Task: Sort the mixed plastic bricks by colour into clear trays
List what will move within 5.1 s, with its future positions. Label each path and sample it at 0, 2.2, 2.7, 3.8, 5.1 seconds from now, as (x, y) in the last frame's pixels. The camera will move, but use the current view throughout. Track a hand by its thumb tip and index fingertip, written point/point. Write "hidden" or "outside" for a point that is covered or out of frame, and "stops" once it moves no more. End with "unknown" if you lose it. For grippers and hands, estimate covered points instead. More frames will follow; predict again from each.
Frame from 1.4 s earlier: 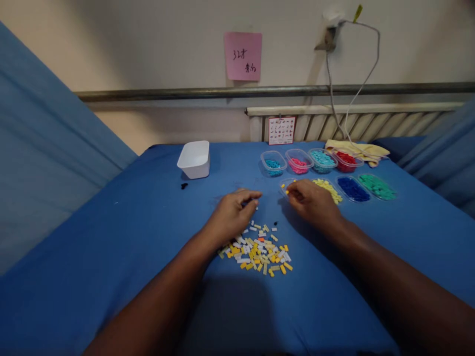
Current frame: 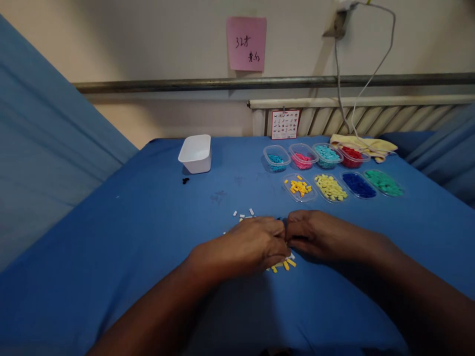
pile of yellow and white bricks: (281, 263) (274, 256) (276, 255) (249, 240) (249, 240)
bunch of yellow bricks: hidden hidden (290, 274) (301, 188) hidden
left hand: (287, 259)/(285, 264) (271, 268)/(278, 256) (277, 266)/(277, 255) (270, 205)/(262, 205) (287, 242)/(288, 233)

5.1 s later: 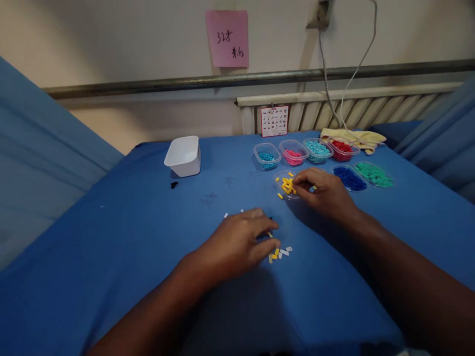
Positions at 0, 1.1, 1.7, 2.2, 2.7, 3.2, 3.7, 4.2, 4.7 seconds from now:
pile of yellow and white bricks: (276, 252) (276, 252) (276, 252) (276, 252) (237, 245) (234, 245) (270, 249) (250, 242) (250, 242)
left hand: (279, 243)/(280, 234) (265, 216)/(260, 211) (264, 209)/(260, 205) (284, 173)/(291, 173) (231, 236)/(238, 235) (247, 261)/(252, 213) (285, 273)/(278, 221) (244, 195)/(250, 187) (224, 175)/(232, 181)
right hand: (295, 189)/(292, 190) (284, 195)/(282, 195) (298, 178)/(292, 177) (290, 203)/(285, 203) (263, 232)/(253, 231) (263, 257)/(243, 253) (284, 241)/(279, 245) (276, 259)/(273, 263) (270, 249)/(273, 255)

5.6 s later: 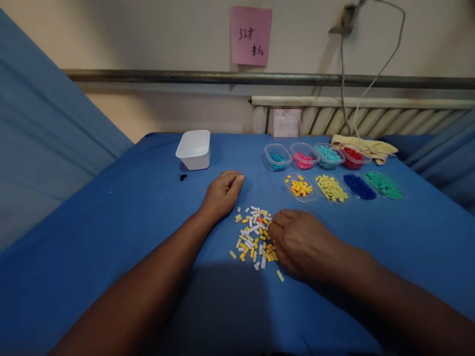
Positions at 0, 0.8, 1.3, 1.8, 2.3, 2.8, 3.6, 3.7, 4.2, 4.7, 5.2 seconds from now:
bunch of yellow bricks: (270, 237) (282, 220) (311, 185) hidden hidden hidden hidden hidden hidden hidden hidden
bunch of yellow bricks: hidden hidden hidden (274, 253) (273, 253) (274, 248) (268, 240) (267, 240) (305, 183) hidden hidden
right hand: (275, 244)/(276, 244) (280, 225)/(282, 226) (311, 185)/(311, 185) (308, 193)/(304, 192) (271, 263)/(268, 256) (277, 255)/(272, 254) (277, 247)/(276, 252) (278, 249)/(276, 254) (306, 186)/(301, 181) (303, 182)/(296, 178) (275, 214)/(270, 216)

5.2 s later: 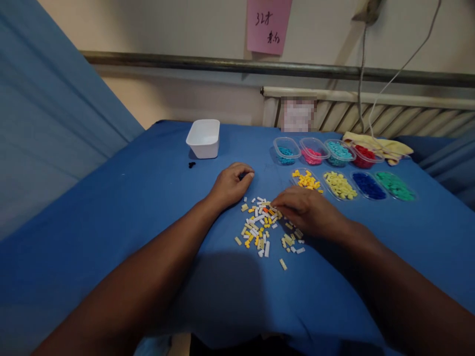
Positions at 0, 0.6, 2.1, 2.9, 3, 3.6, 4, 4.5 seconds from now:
bunch of yellow bricks: hidden (269, 216) (269, 233) (263, 235) (262, 234) (303, 180) (307, 176) hidden
left hand: (252, 175)/(255, 176) (261, 214)/(269, 219) (249, 217)/(257, 221) (248, 216)/(254, 217) (247, 216)/(254, 217) (253, 213)/(260, 214) (266, 200)/(268, 202) (269, 203)/(268, 201)
right hand: (281, 205)/(275, 207) (274, 218)/(270, 218) (268, 235)/(271, 241) (267, 235)/(268, 244) (269, 236)/(266, 242) (303, 185)/(297, 182) (308, 173)/(304, 172) (292, 189)/(287, 187)

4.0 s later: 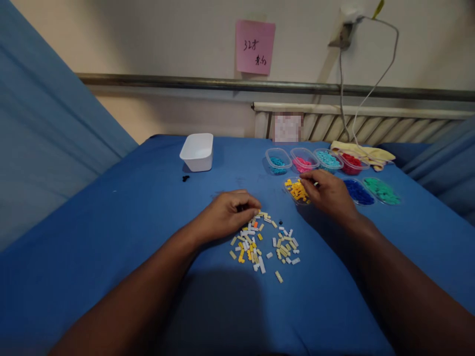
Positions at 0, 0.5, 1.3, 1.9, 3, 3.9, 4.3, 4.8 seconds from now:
right hand: (301, 183)/(297, 181) (286, 199)/(281, 197) (262, 243)/(263, 247) (270, 234)/(264, 233) (269, 214)/(262, 217) (304, 181)/(296, 176) (298, 191)/(292, 190) (264, 270)/(254, 265)

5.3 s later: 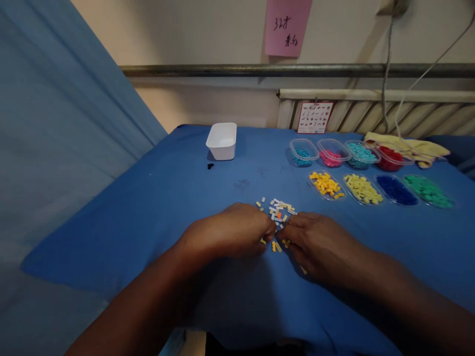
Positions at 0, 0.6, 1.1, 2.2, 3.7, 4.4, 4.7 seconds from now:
bunch of yellow bricks: (285, 242) (279, 242) (280, 243) (287, 210) (335, 180) hidden hidden
left hand: (260, 246)/(262, 249) (259, 239)/(262, 245) (260, 237)/(262, 241) (257, 225)/(259, 230) (259, 219)/(257, 220) (274, 213)/(276, 216) (275, 212)/(279, 217)
right hand: (290, 245)/(285, 249) (285, 245)/(284, 250) (287, 246)/(284, 251) (293, 214)/(286, 214) (332, 180)/(332, 176) (339, 188)/(327, 183) (340, 183)/(329, 180)

